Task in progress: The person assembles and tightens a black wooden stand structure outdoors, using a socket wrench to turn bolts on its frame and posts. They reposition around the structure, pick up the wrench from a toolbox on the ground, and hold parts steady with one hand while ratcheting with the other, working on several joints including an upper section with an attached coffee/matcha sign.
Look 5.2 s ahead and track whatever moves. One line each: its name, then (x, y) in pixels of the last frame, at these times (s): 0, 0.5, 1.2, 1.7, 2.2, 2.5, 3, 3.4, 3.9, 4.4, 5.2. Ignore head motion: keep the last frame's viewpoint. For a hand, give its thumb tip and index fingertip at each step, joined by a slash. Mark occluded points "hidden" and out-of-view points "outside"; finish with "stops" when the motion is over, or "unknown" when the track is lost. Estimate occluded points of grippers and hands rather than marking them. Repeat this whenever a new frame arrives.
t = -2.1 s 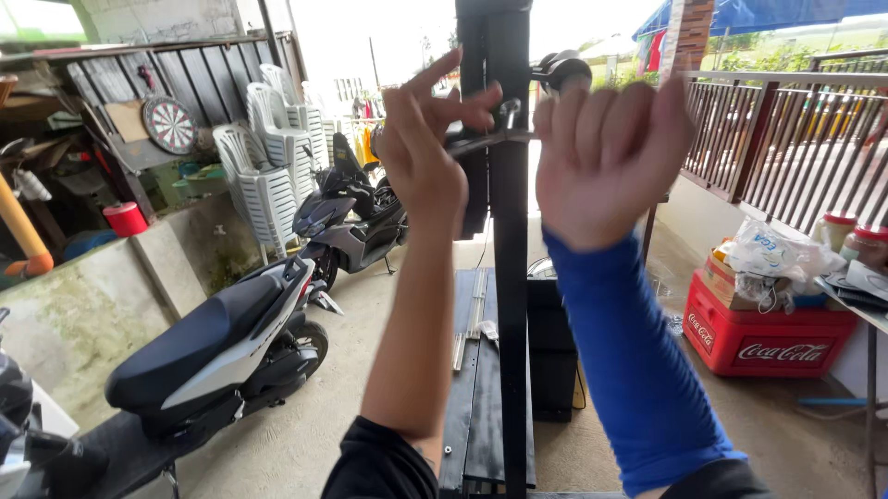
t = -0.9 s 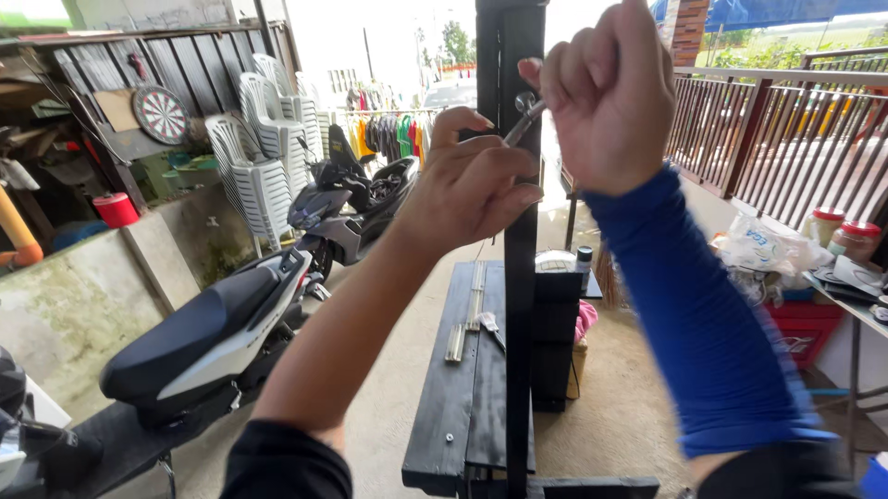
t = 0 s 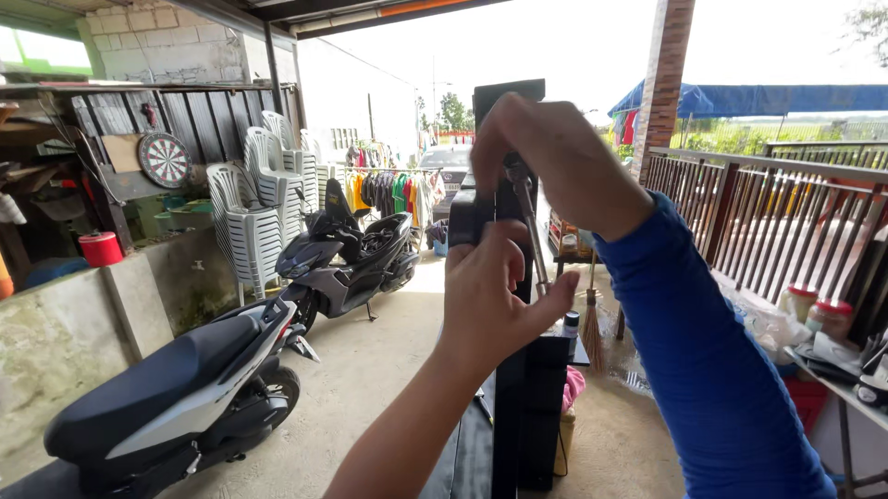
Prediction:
Y-shaped metal socket wrench: (527, 215) (534, 233) (519, 210) (513, 212) (511, 216) (508, 197) (511, 184) stops
left hand: (569, 281)/(518, 252) (527, 275)/(513, 269) (507, 90)/(534, 94) (565, 263)/(491, 208) (501, 243)/(465, 255) (452, 122)/(456, 165) (444, 107)/(434, 125) (409, 271)/(387, 254) (491, 305)/(448, 293) (494, 318)/(434, 300) (457, 321)/(391, 299)
right hand: (513, 119)/(506, 183) (613, 127)/(578, 186) (567, 262)/(538, 257) (564, 121)/(516, 145) (644, 142)/(592, 190) (613, 243)/(570, 245) (534, 262)/(535, 215) (472, 239)/(479, 241) (503, 225)/(489, 251) (461, 220)/(475, 208) (419, 197)/(436, 181)

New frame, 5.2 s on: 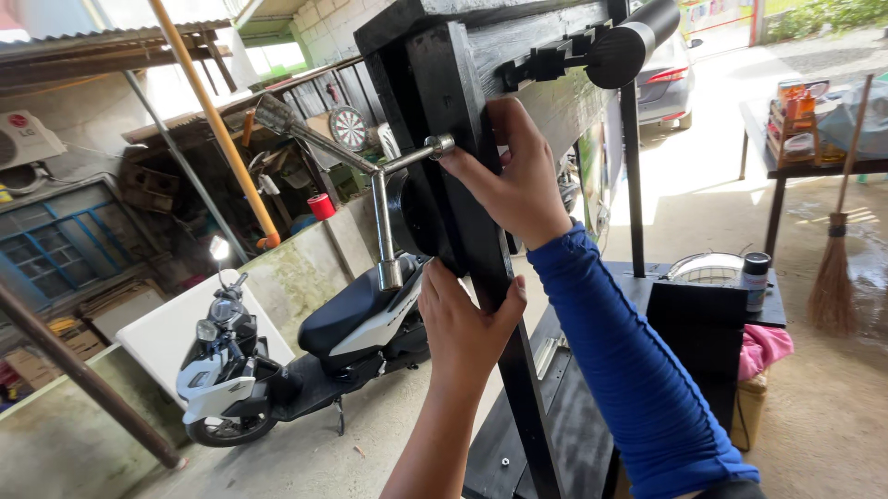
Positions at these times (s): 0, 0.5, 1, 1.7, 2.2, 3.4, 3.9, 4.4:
Y-shaped metal socket wrench: (377, 172) (377, 172) (416, 163) (458, 162) (487, 163) (495, 138) (511, 149) (504, 169)
left hand: (518, 282)/(444, 260) (451, 288)/(395, 265) (510, 227)/(465, 238) (425, 104)/(457, 153) (521, 148)/(489, 147) unknown
right hand: (448, 155)/(475, 130) (487, 138)/(484, 93) unknown

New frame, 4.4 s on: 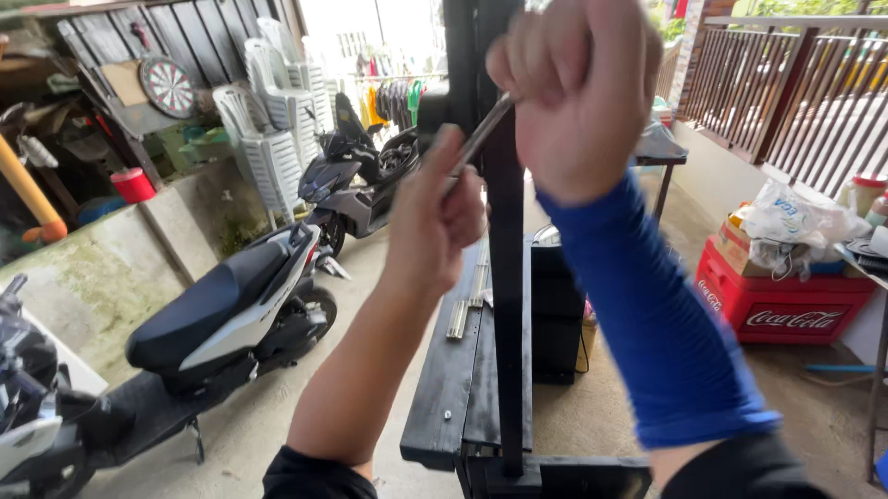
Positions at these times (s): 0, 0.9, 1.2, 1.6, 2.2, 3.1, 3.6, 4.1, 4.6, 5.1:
Y-shaped metal socket wrench: (497, 114) (478, 98) (476, 101) (478, 88) (479, 88) (479, 102) (472, 115) (443, 84) (372, 116) (226, 123)
left hand: (443, 133)/(441, 211) (460, 162)/(511, 212) (448, 132)/(460, 197) outside/(464, 10) (507, 165)/(475, 191) (479, 122)/(474, 158) (406, 124)/(441, 179) unknown
right hand: outside/(559, 89) outside/(396, 8) outside/(515, 26) (497, 206)/(439, 225) outside/(464, 48) (499, 24)/(468, 27) outside/(511, 62) (448, 195)/(409, 190) (452, 214)/(450, 158) (377, 195)/(416, 192)

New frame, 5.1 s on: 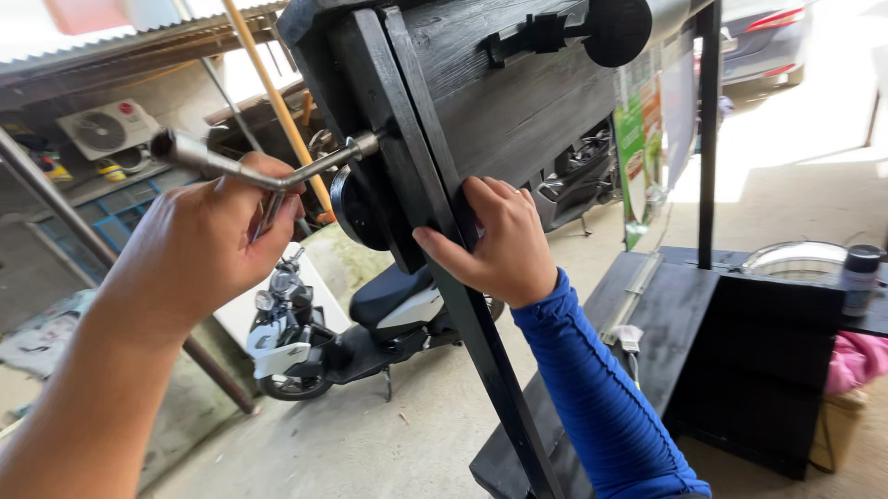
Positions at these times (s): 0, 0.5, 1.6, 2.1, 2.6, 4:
Y-shaped metal socket wrench: (283, 184) (249, 205) (397, 170) (476, 121) (469, 137) (498, 118)
left hand: (295, 217)/(286, 196) (268, 217)/(258, 196) (296, 153)/(321, 113) unknown
right hand: (424, 233)/(476, 227) (435, 113)/(406, 104) (416, 81)/(450, 125) (395, 257)/(426, 241) outside/(480, 59) (462, 283)/(477, 259)

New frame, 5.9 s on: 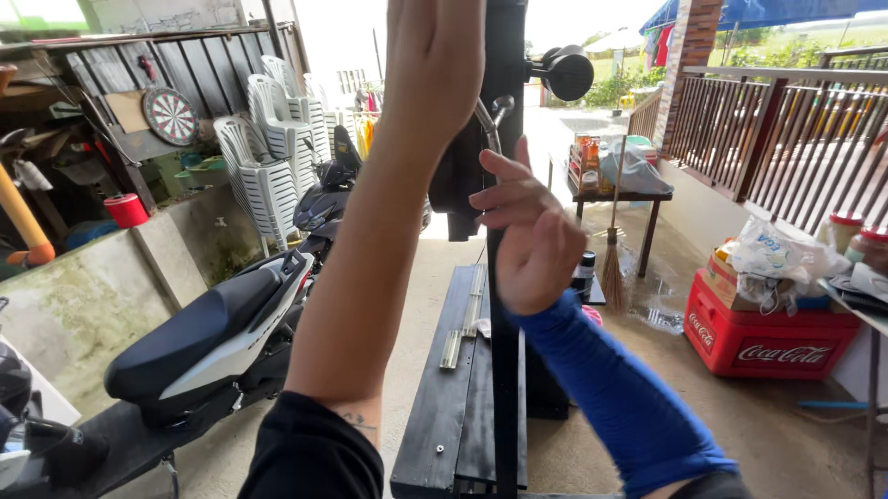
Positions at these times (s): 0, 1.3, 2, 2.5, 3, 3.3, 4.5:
Y-shaped metal socket wrench: (491, 128) (425, 136) (339, 145) (301, 152) (298, 157) (336, 156) (537, 112)
left hand: (468, 2)/outside (462, 176)/(389, 90) (300, 162)/(337, 136) (335, 165)/(288, 144) (321, 167)/(288, 144) (355, 178)/(324, 135) (601, 105)/(567, 39)
right hand: (567, 206)/(489, 221) (477, 171)/(482, 133) (371, 163)/(368, 122) (365, 183)/(379, 125) (365, 104)/(348, 115) (418, 77)/(404, 83) (473, 210)/(467, 200)

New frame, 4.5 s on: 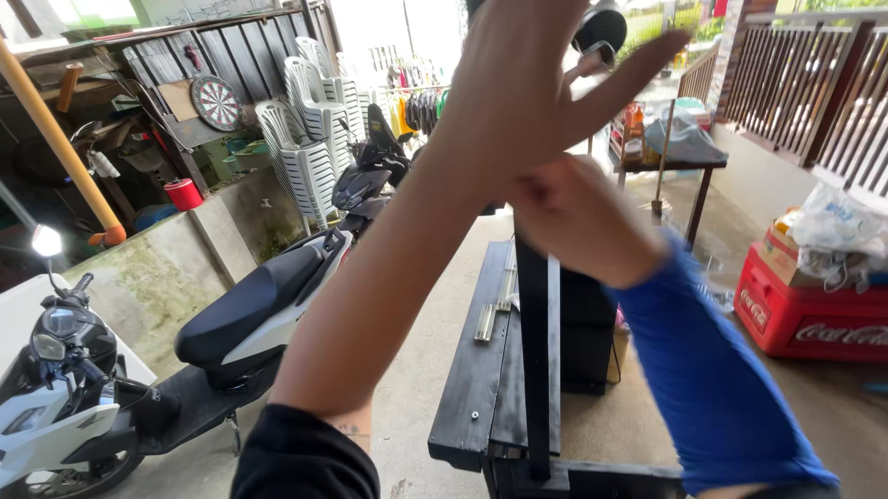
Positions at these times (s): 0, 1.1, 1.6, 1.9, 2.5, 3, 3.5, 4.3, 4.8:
Y-shaped metal socket wrench: (572, 80) hidden (518, 96) (484, 99) (454, 107) (280, 170) (334, 414) (386, 422) outside
right hand: (506, 184)/(500, 175) (443, 253)/(440, 250) (574, 30)/(595, 74) (471, 161)/(470, 189) (417, 206)/(435, 198) (484, 82)/(454, 61) (424, 83)/(402, 78) (553, 406)/(554, 410) (473, 424)/(476, 411)

